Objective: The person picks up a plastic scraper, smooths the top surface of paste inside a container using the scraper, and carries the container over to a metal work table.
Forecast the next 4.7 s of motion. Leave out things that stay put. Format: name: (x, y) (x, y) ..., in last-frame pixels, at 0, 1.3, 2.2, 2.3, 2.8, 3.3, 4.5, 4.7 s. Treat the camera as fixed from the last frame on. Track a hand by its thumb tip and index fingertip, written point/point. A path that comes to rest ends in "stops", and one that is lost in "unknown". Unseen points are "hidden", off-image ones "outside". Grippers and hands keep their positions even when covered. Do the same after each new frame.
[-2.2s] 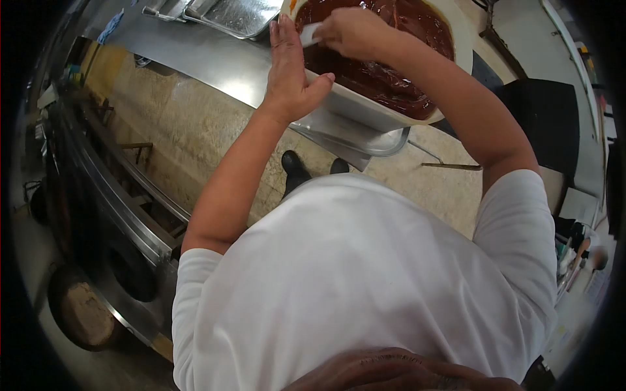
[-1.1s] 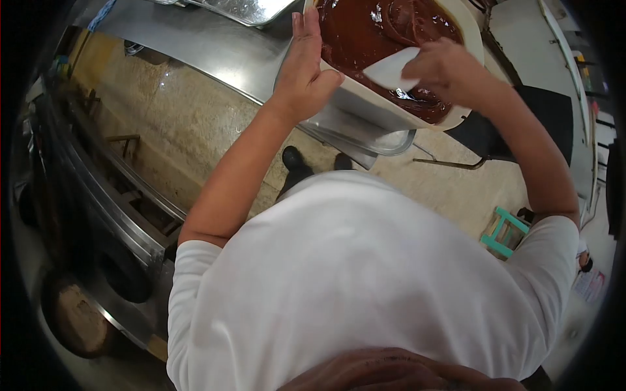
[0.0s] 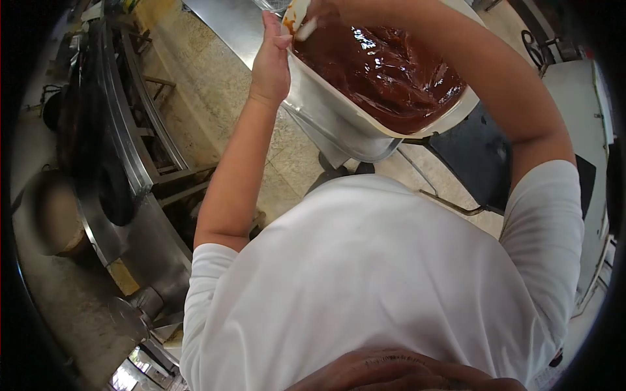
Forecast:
white plastic scraper: (307, 29) hidden (401, 24) (422, 42) (412, 4) (435, 31) (350, 33) (383, 53)
left hand: (281, 33)/(270, 11) (289, 30)/(273, 21) (300, 25)/(274, 15) (298, 27)/(271, 17) (299, 25)/(271, 15) (299, 27)/(273, 17) (296, 27)/(269, 17) (296, 39)/(278, 24)
right hand: (333, 19)/(332, 16) outside (421, 32)/(413, 25) (441, 52)/(432, 45) (436, 12)/(423, 2) (455, 42)/(445, 35) (362, 41)/(366, 41) (405, 56)/(405, 54)

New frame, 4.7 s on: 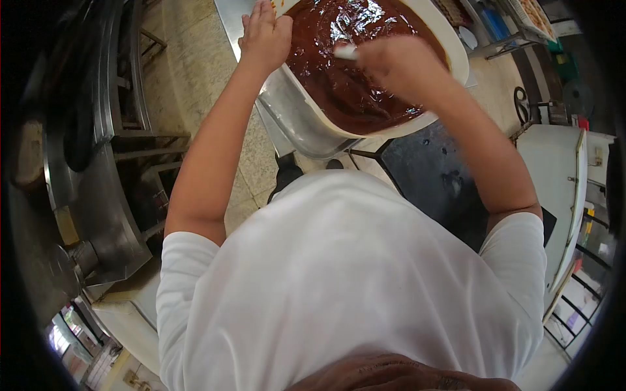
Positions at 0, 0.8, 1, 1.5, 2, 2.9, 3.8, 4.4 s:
white plastic scraper: (347, 52) (303, 60) (340, 55) (321, 80) (392, 73) (362, 48) (443, 67) (450, 63)
left hand: (278, 26)/(267, 8) (266, 12)/(259, 4) (269, 10)/(259, 3) (262, 7)/(253, 9) (266, 2)/(257, 2) (273, 13)/(260, 6) (275, 13)/(262, 4) (281, 9)/outside
right hand: (368, 59)/(369, 58) (321, 70)/(326, 69) (363, 60)/(365, 58) (334, 87)/(327, 90) (422, 87)/(405, 84) (396, 26)/(386, 14) (462, 59)/(468, 50) (466, 56)/(473, 49)

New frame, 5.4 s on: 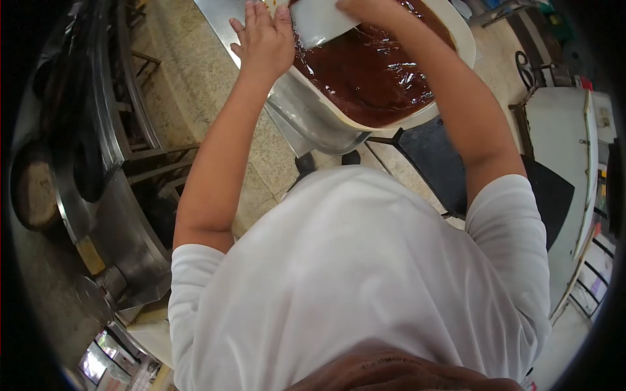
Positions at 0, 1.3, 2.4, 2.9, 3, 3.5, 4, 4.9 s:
white plastic scraper: (323, 20) (413, 25) (369, 10) (440, 66) (440, 83) (412, 49) (421, 46) (336, 36)
left hand: (284, 8)/(259, 2) (309, 15)/outside (328, 18)/outside (313, 27)/outside unknown
right hand: (342, 1)/outside (436, 11)/(439, 10) (399, 10)/outside (460, 80)/(460, 84) (454, 98)/(454, 105) (410, 83)/(425, 78) (428, 63)/(431, 66) (332, 55)/(337, 59)

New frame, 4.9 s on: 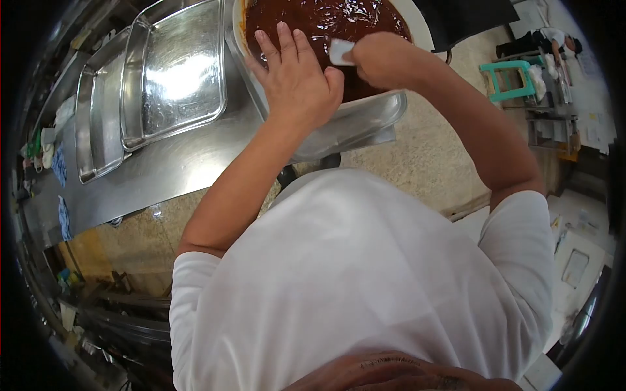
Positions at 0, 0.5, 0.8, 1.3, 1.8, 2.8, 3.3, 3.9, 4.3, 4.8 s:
white plastic scraper: (342, 52) (318, 38) (331, 3) (312, 64) (263, 15) (259, 15) outside (268, 34) (303, 27) (349, 24)
left hand: (326, 68)/(295, 29) (307, 81)/(275, 36) (305, 84)/(274, 35) (314, 76)/(261, 40) (316, 72)/(257, 42) (319, 73)/(259, 39) unknown
right hand: (368, 63)/(365, 63) (340, 49)/(332, 45) (356, 4)/outside (340, 60)/(322, 60) (282, 10)/(284, 10) (285, 12)/(288, 11) (322, 1)/(326, 1) (292, 47)/(279, 46) outside (373, 25)/(367, 21)

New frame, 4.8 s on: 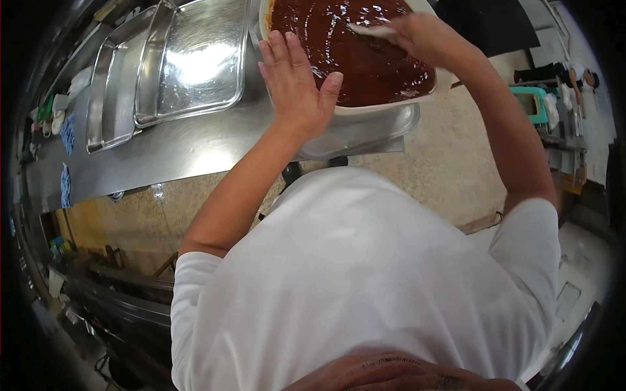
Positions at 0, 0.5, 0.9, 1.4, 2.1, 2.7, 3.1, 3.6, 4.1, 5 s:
white plastic scraper: (373, 30) (376, 44) (379, 56) (388, 46) (362, 63) (326, 60) (332, 52) (340, 42) (319, 79) (348, 67)
left hand: (341, 75)/(289, 33) (342, 79)/(292, 32) (344, 80)/(293, 33) (346, 79)/(297, 32) (340, 80)/(294, 36) (328, 97)/(281, 70) (343, 103)/(291, 95) (339, 102)/(289, 93) (329, 101)/(282, 96) (354, 116)/(311, 122)
right hand: (396, 35)/(390, 30) (380, 4)/(376, 5) (404, 62)/(401, 61) (400, 59)/(401, 57) (351, 39)/(359, 48) (347, 65)/(337, 64) (351, 10)/(343, 11) (371, 41)/(362, 40) (343, 70)/(333, 73) (368, 47)/(352, 52)

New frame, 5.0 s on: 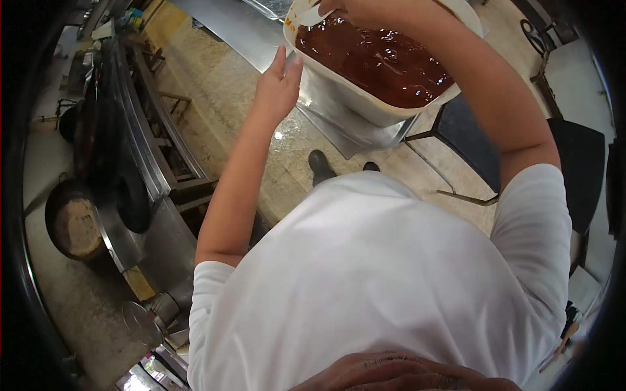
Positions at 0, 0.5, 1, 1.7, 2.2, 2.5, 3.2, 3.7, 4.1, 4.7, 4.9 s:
white plastic scraper: (313, 16) (298, 16) (330, 5) (312, 10) (321, 1) outside outside outside outside outside outside
left hand: (299, 56)/(282, 47) (275, 79)/(261, 72) (302, 57)/(284, 43) (305, 51)/(296, 41) (314, 52)/(299, 41) (317, 54)/(300, 42) (312, 60)/(299, 43) (311, 58)/(301, 40) (310, 58)/(301, 39) (305, 48)/(288, 21) (312, 45)/(293, 22)
right hand: (344, 13)/(332, 12) (323, 13)/(325, 11) outside outside outside outside outside outside outside outside outside

